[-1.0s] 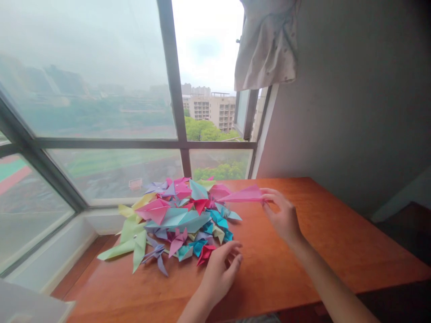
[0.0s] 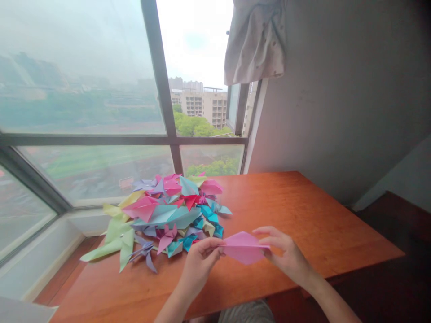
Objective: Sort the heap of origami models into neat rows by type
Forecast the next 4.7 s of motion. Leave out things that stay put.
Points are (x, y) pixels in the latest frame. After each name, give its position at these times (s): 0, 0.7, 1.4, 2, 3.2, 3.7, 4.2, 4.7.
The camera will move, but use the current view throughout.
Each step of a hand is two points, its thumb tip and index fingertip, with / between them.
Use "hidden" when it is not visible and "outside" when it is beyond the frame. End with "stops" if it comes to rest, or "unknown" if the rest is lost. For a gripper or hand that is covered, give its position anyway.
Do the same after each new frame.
pink origami boat: (244, 248) (242, 184) (235, 181) stops
pink origami boat: (210, 187) (210, 187) (210, 187) (209, 186) (243, 244) (266, 187) (248, 180) (242, 180)
left hand: (225, 247)/(227, 247) (225, 272)/(236, 266) (227, 272)/(237, 267) (226, 270)/(237, 266) (224, 252)/(226, 254) (226, 254)/(229, 250) (226, 262)/(232, 256) (225, 267)/(233, 260)
right hand: (260, 250)/(256, 251) (248, 189)/(248, 190) (236, 185)/(238, 184) (215, 190)/(215, 186) (260, 241)/(256, 244) (271, 194)/(273, 199) (252, 185)/(253, 185) (247, 185)/(247, 186)

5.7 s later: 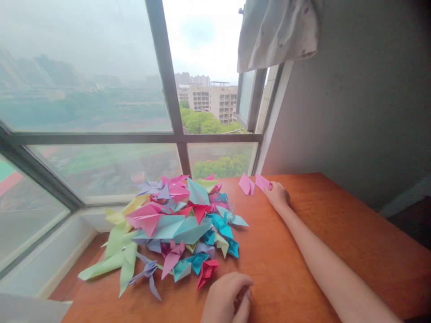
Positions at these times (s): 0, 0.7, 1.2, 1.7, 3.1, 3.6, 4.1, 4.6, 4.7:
pink origami boat: (145, 218) (145, 218) (145, 218) (145, 218) (145, 218) (146, 216) (161, 202) (242, 255) (244, 259)
left hand: (243, 296)/(253, 290) (244, 296)/(254, 292) (244, 296)/(254, 293) (243, 299)/(255, 293) (194, 277)/(203, 270) (152, 231)/(146, 230) (143, 212)/(149, 206) (238, 259)/(251, 247) (238, 256)/(248, 246)
right hand: (268, 186)/(270, 185) (250, 192)/(252, 190) (250, 193)/(252, 192) (268, 188)/(274, 188) (261, 203)/(261, 203) (264, 222)/(262, 221) (266, 224)/(263, 221) (246, 250)/(237, 244) (248, 249)/(241, 249)

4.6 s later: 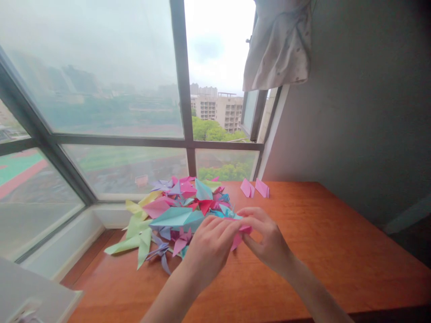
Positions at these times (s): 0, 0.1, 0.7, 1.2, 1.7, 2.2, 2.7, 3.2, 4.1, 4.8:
pink origami boat: (239, 233) (240, 236) (246, 233) (280, 195) (278, 189) stops
pink origami boat: (157, 208) (157, 208) (157, 208) (157, 208) (157, 208) (157, 208) (157, 208) (160, 207) (218, 214) (255, 244)
left hand: (235, 235)/(246, 228) (236, 234)/(244, 227) (231, 236)/(232, 237) (232, 227)/(234, 225) (235, 238)/(238, 234) (226, 237)/(231, 231) (163, 207)/(163, 203) (154, 205)/(158, 207) (210, 217)/(215, 213) (238, 249)/(239, 237)
right hand: (242, 231)/(235, 226) (244, 231)/(238, 231) (263, 227)/(259, 228) (290, 206)/(291, 211) (283, 196)/(283, 197) (281, 193)/(282, 195) (273, 211)/(273, 214) (265, 225)/(264, 228) (261, 233)/(258, 235) (273, 242)/(269, 245)

